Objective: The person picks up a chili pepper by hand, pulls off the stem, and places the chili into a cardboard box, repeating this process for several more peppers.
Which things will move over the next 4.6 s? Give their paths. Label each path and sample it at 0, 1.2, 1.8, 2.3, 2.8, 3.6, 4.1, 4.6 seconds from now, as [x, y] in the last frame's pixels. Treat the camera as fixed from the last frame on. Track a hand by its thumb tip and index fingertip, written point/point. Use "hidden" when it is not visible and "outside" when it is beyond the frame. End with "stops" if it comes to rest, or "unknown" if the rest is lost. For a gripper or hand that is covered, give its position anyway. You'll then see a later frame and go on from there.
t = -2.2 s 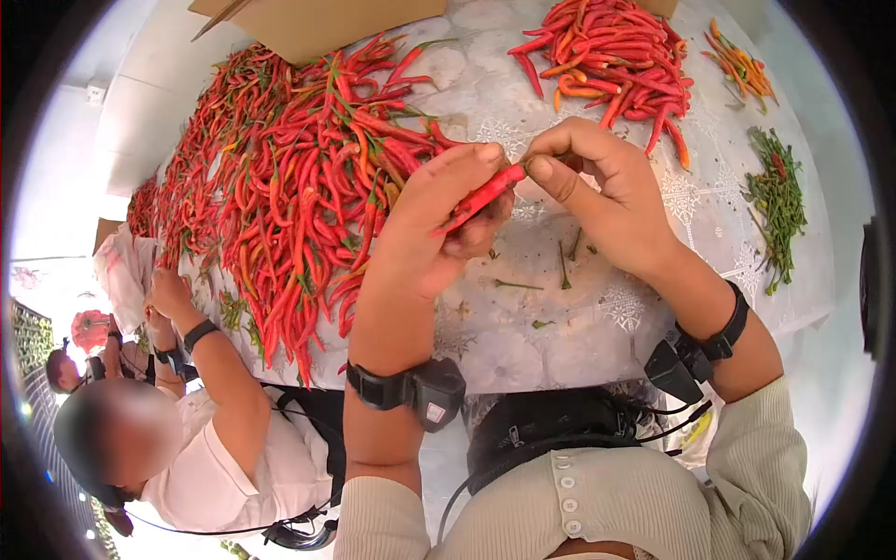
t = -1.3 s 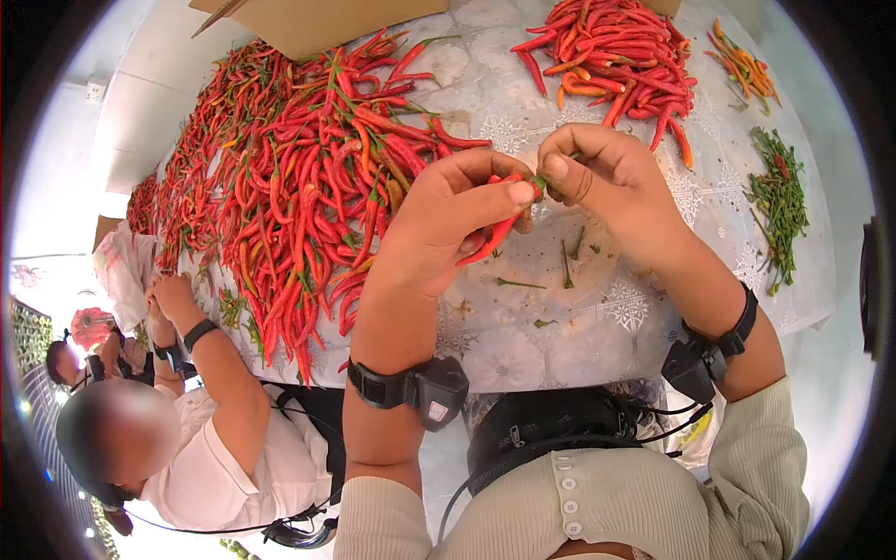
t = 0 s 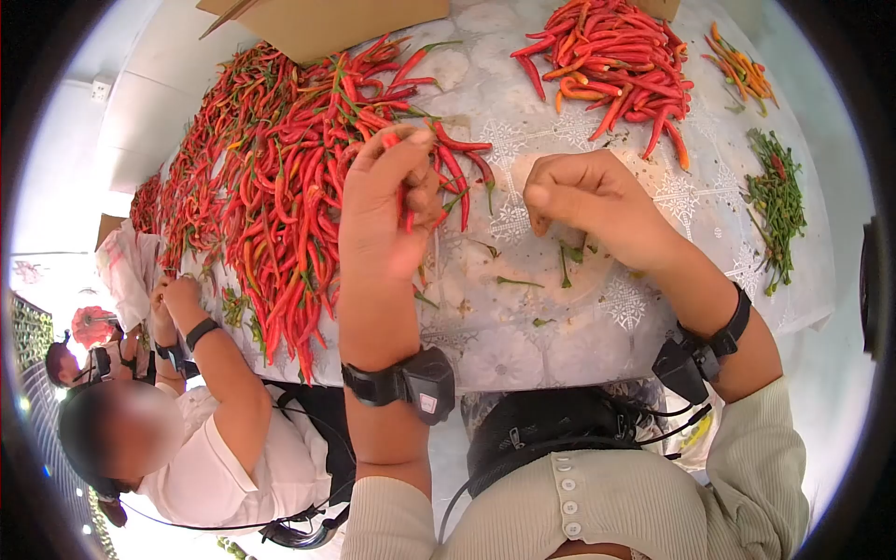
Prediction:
red chili pepper: [403, 189] [448, 175] [475, 189] [484, 192] [488, 194] [381, 187] [438, 176] [464, 189]
small red chili pepper: [480, 167] [513, 192] [509, 197] [515, 208] [522, 207] [372, 180] [433, 184] [485, 191]
left hand: [414, 141]/[416, 136] [479, 146]/[481, 146] [512, 171]/[514, 168] [525, 195]/[522, 179] [527, 198]/[525, 183] [370, 137]/[400, 120] [462, 182]/[435, 180] [504, 200]/[491, 188]
right hand: [531, 200]/[538, 222] [535, 181]/[532, 163] [538, 162]/[538, 163] [539, 169]/[535, 177] [544, 169]/[538, 184] [540, 178]/[541, 212] [519, 249]/[537, 252] [531, 159]/[537, 163]

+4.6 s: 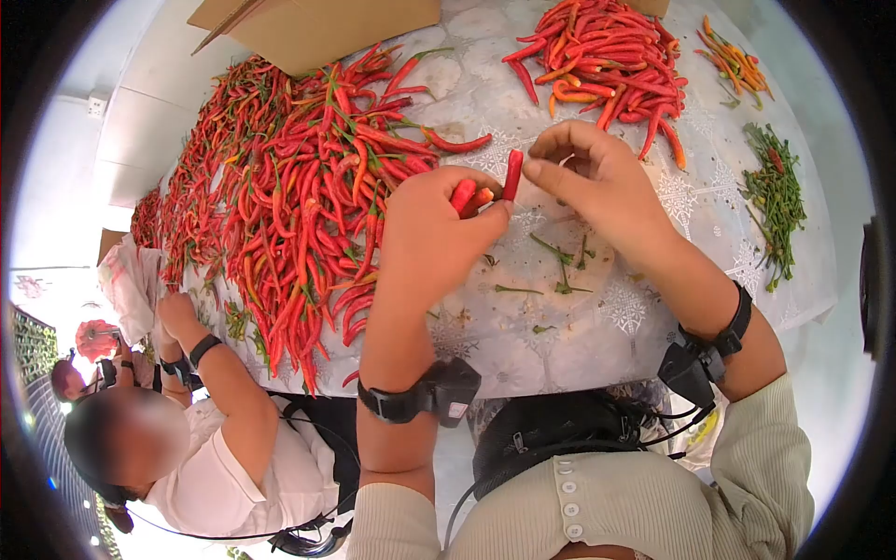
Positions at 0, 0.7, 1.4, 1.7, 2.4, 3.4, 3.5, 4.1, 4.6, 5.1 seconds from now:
red chili pepper: [461, 199] [475, 208] [444, 195] [393, 183] hidden [402, 218] [413, 216] [449, 210] [446, 205] [380, 225]
small red chili pepper: [482, 200] [494, 209] [466, 188] hidden hidden hidden hidden hidden hidden hidden
long red chili pepper: [512, 176] [545, 186] [529, 169] [556, 75] hidden hidden hidden hidden hidden hidden
red chili with orange tip: hidden hidden hidden [482, 229] [482, 229] [486, 215] [485, 207] [489, 228] [484, 235] [359, 193]
left hand: [501, 209]/[488, 197] [539, 223]/[528, 214] [495, 184]/[500, 210] [436, 163]/[441, 184] [387, 150]/[389, 173] [394, 150]/[400, 150] [408, 149]/[415, 147] [507, 182]/[502, 173] [499, 191]/[504, 181] [334, 146]/[371, 141]
right hand: [526, 167]/[532, 170] [545, 145]/[550, 171] [559, 135]/[544, 133] [609, 87]/[610, 70] unknown

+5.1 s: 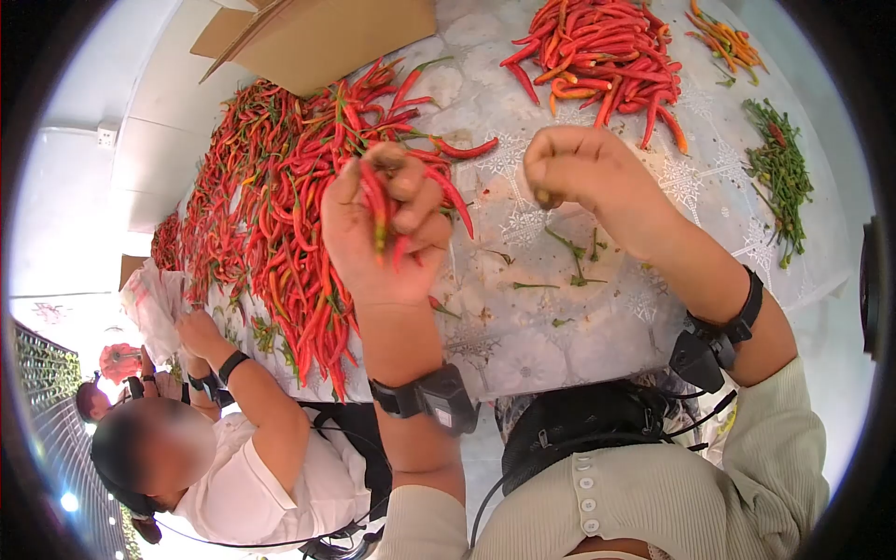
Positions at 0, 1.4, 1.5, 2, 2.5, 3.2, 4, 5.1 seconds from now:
red chili pepper: [396, 231] [376, 182] [394, 173] [438, 196] [443, 199] [446, 201] hidden hidden
red chili with orange tip: [375, 203] [411, 218] [423, 225] [456, 183] [465, 184] [468, 187] [435, 184] hidden
large red chili pepper: [455, 199] [441, 163] [451, 200] [480, 229] [481, 239] [485, 245] [465, 235] hidden
left hand: [348, 162]/[381, 154] [401, 144]/[422, 145] [422, 150]/[438, 144] [480, 171]/[487, 162] [500, 186]/[500, 171] [500, 194]/[499, 175] [466, 186]/[470, 169] [367, 164]/[369, 185]
right hand: [529, 172]/[542, 190] [508, 232]/[510, 215] [506, 234]/[513, 217] [516, 163]/[520, 155] [518, 160]/[527, 174] [528, 156]/[524, 174] [513, 204]/[509, 173] [420, 59]/[423, 42]

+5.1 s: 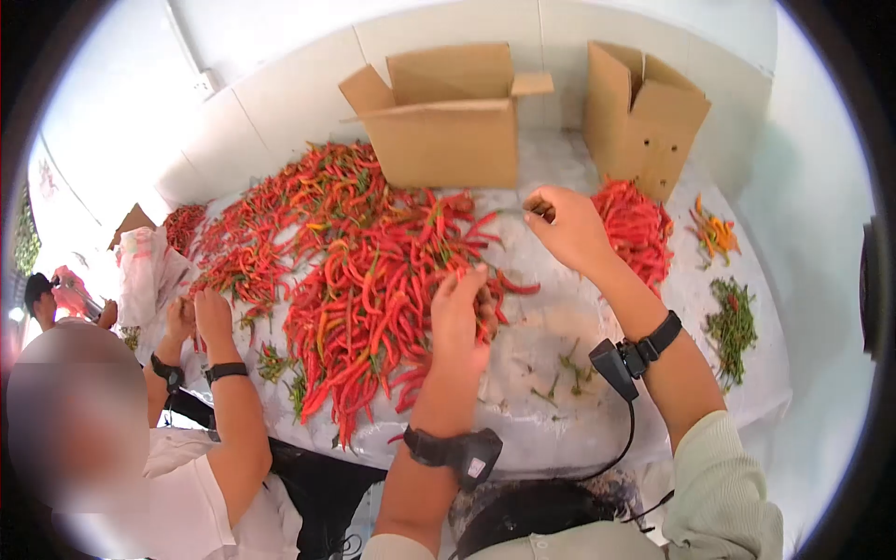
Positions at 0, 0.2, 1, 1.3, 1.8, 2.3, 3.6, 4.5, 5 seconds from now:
red chili pepper: hidden hidden hidden [526, 338] [524, 313] [525, 310] [562, 290] [595, 247] hidden
red chili with orange tip: hidden hidden [513, 288] [540, 302] [540, 306] [541, 302] [559, 307] [595, 252] hidden
curved red chili pepper: [519, 288] [519, 288] [529, 297] [532, 341] [525, 356] [523, 355] [528, 297] [576, 247] hidden
left hand: [479, 269]/[475, 283] [474, 267]/[472, 281] [531, 283]/[534, 284] [551, 300]/[557, 300] [558, 309]/[559, 306] [556, 310]/[558, 305] [575, 249]/[573, 253] [597, 219]/[606, 236] [631, 186]/[616, 200]
right hand: [530, 215]/[534, 204] [528, 267]/[533, 253] [551, 322]/[555, 307] [580, 291]/[578, 289] [571, 304]/[570, 308] [576, 297]/[566, 312] [556, 357]/[558, 349] [568, 345]/[562, 340] [560, 355]/[554, 349]

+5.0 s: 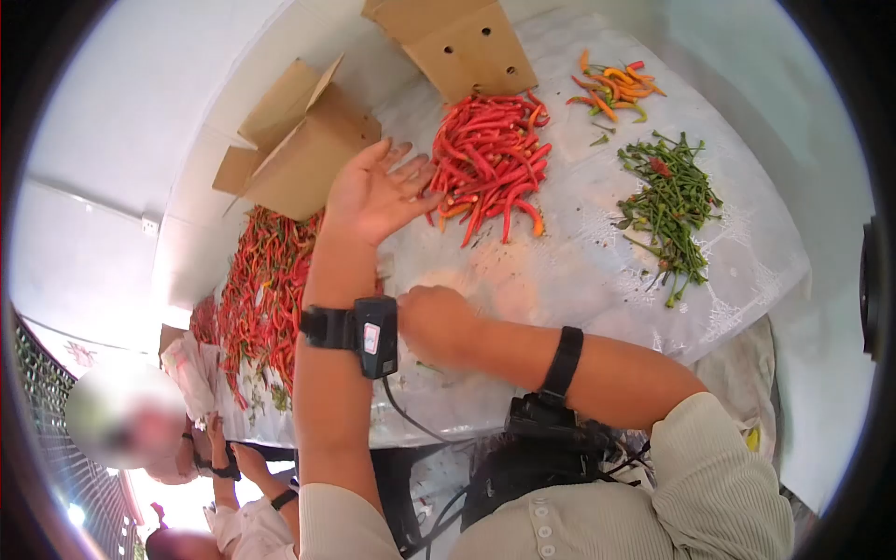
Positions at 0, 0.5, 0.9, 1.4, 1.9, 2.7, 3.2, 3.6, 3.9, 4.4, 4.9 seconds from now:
bunch of red chilies: hidden [321, 340] [321, 340] [325, 324] [356, 320] [380, 305] [369, 313] stops
orange-red chili pepper: hidden hidden hidden hidden hidden hidden hidden hidden [357, 282] [356, 324] [362, 323]
left hand: [387, 140]/[414, 147] [326, 389]/[288, 351] [342, 350]/[292, 336] [351, 322]/[319, 309] [375, 344]/[350, 315] [352, 287]/[346, 275] [309, 288]/[313, 282] [283, 300]/[288, 296] [303, 295]/[309, 290] [345, 301]/[352, 292] [369, 317]/[369, 305]
right hand: [412, 330]/[409, 325] [407, 328]/[408, 321] [408, 316]/[407, 307] [404, 320]/[404, 311] [407, 309]/[406, 300] [411, 312]/[405, 301] [381, 333]/[374, 323] [382, 337]/[372, 329] [371, 304]/[378, 294] [363, 310]/[375, 301] [370, 308]/[378, 298]

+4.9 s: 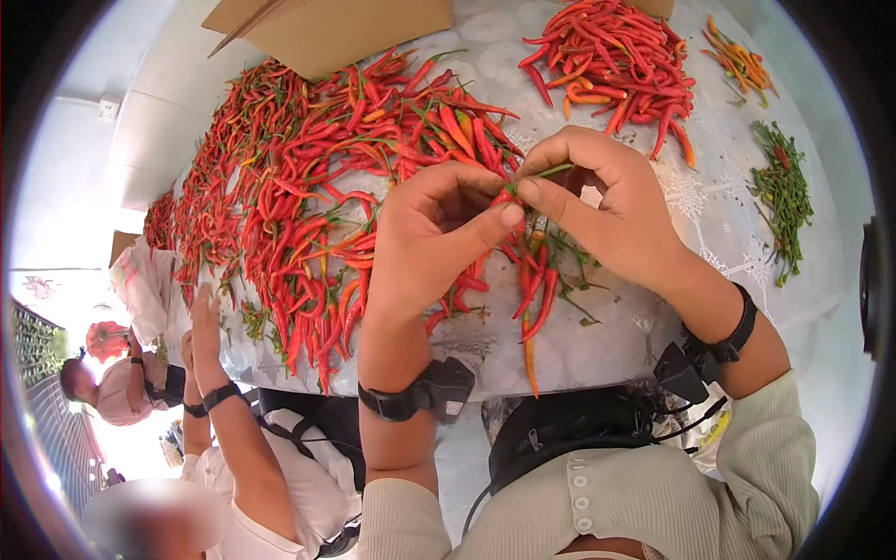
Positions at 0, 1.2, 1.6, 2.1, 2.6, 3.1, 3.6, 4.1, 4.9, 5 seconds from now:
orange-red chili pepper: [493, 217] [511, 216] [447, 210] [417, 213] [431, 172] [425, 201] [379, 177] [463, 212] hidden hidden
green-orange chili pepper: hidden [531, 258] [531, 258] [526, 258] [511, 202] [453, 165] [398, 170] [478, 188] [431, 166] [413, 165]
hooked red chili pepper: hidden hidden [517, 201] [517, 201] [517, 201] [517, 201] [499, 176] [517, 198] [515, 152] [517, 117]
left hand: [515, 209]/[503, 188] [516, 221]/[511, 200] [432, 164]/[455, 157] [410, 152]/[437, 148] [447, 159]/[470, 156] [433, 169]/[458, 153] [417, 172]/[412, 160] [492, 187]/[498, 190] [452, 167]/[466, 167] [437, 160]/[450, 161]
right hand: [530, 192]/[532, 179] [534, 181]/[523, 191] [564, 158]/[572, 175] [546, 247]/[552, 223] [534, 188]/[529, 163] [547, 193]/[548, 167] [532, 174]/[524, 160] [533, 165]/[534, 176] [559, 156]/[561, 138] [575, 135]/[590, 99]

